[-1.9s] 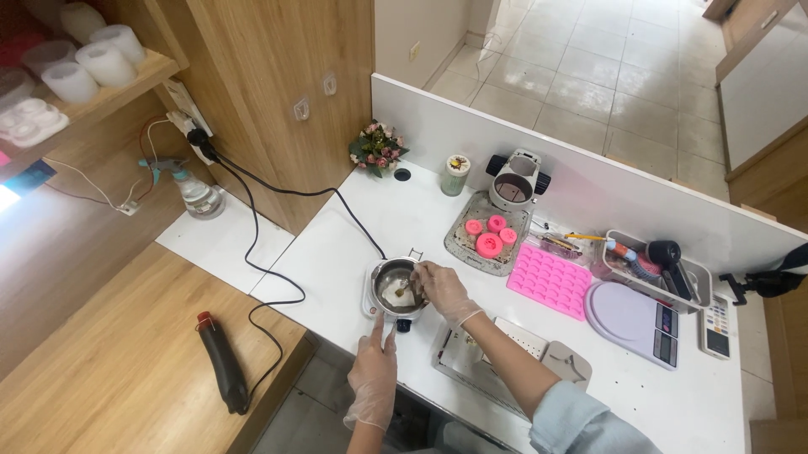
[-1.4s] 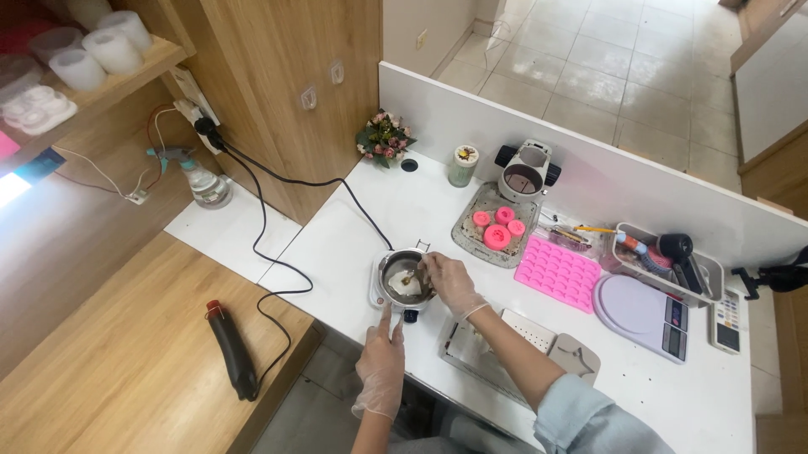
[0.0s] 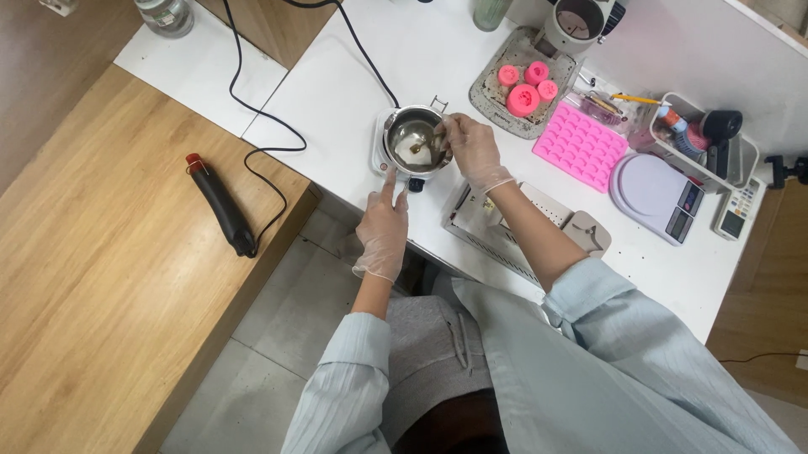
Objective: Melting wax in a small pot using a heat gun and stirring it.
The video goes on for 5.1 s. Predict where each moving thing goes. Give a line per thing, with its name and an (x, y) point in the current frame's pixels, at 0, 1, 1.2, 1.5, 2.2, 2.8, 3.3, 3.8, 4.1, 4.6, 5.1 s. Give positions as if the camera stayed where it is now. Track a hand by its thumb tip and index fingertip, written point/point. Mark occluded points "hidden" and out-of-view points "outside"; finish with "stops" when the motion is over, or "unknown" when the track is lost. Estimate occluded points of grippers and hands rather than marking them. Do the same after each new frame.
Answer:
small gold stirring spoon: (431, 137) (427, 129) (421, 138) (420, 140) (418, 138) (419, 128) (422, 136) (427, 135) (427, 135) (434, 143) (418, 165)
right hand: (447, 116)/(440, 130) (435, 115)/(430, 131) (430, 120)/(428, 132) (432, 116)/(428, 132) (428, 121)/(427, 130) (424, 123)/(425, 127) (431, 111)/(428, 126) (437, 115)/(432, 129) (436, 117)/(431, 130) (452, 124)/(444, 135) (424, 170)/(424, 162)

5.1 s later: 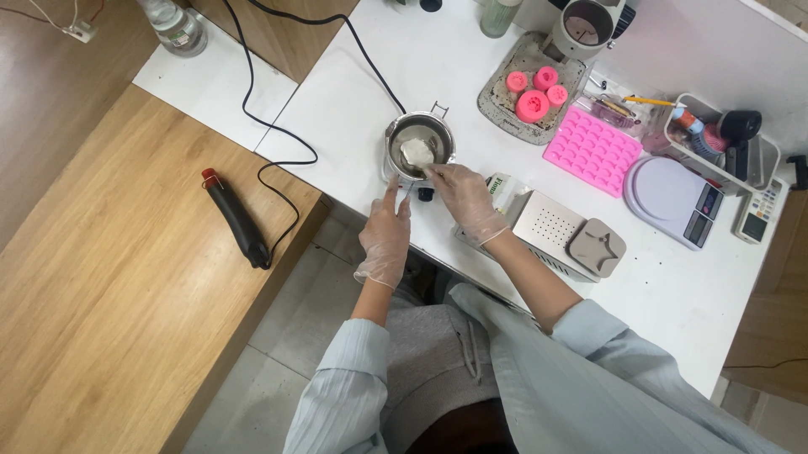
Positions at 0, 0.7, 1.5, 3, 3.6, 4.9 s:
small gold stirring spoon: (424, 170) (429, 158) (428, 165) (444, 145) (444, 141) (433, 145)
right hand: (429, 175)/(430, 168) (437, 171)/(437, 162) (438, 170)/(438, 163) (470, 129)/(457, 138) (472, 125)/(459, 135) (440, 129)/(441, 134)

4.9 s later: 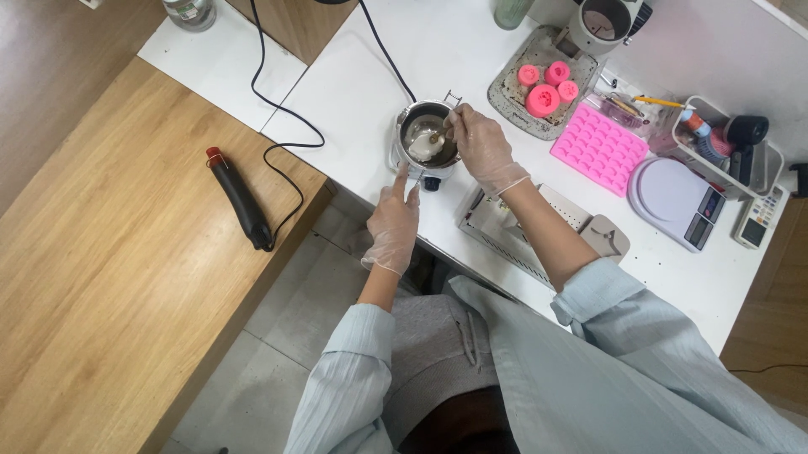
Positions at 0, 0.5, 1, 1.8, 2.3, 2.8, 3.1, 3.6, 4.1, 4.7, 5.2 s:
small gold stirring spoon: (444, 131) (444, 139) (449, 134) (452, 150) (450, 143) (460, 157) (460, 160) (459, 159) (454, 150) (452, 141) (452, 137)
right hand: (454, 115)/(454, 121) (448, 121)/(450, 128) (459, 123)/(457, 129) (462, 139)/(461, 141) (462, 144)/(458, 141) (472, 145)/(465, 142) (470, 147)/(464, 145) (469, 145)/(463, 145) (462, 155)/(458, 150) (462, 147)/(457, 146) (461, 142)/(458, 140)

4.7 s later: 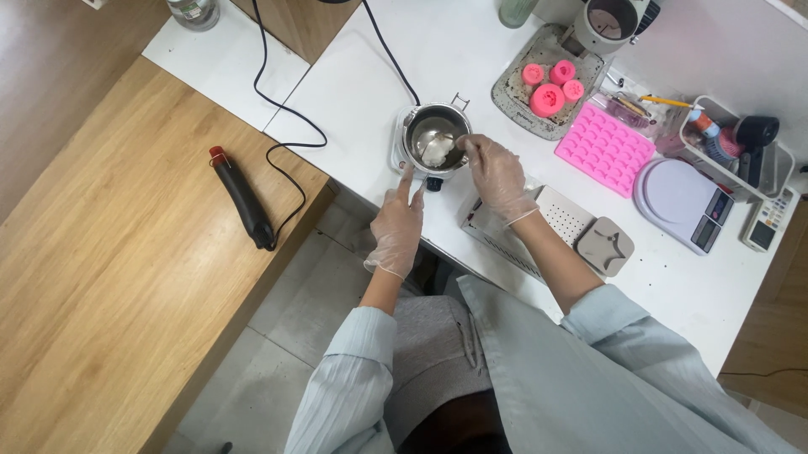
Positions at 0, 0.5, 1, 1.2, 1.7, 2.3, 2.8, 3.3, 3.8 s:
small gold stirring spoon: (456, 140) (456, 136) (451, 148) (460, 153) (459, 151) (461, 158) (462, 152) (445, 135) (446, 133)
right hand: (466, 146)/(461, 145) (464, 142)/(462, 139) (470, 153)/(465, 149) (474, 153)/(467, 150) (479, 152)/(473, 150) (476, 148)/(471, 146) (472, 146)/(465, 145) (458, 131)/(454, 134) (453, 137)/(453, 136)

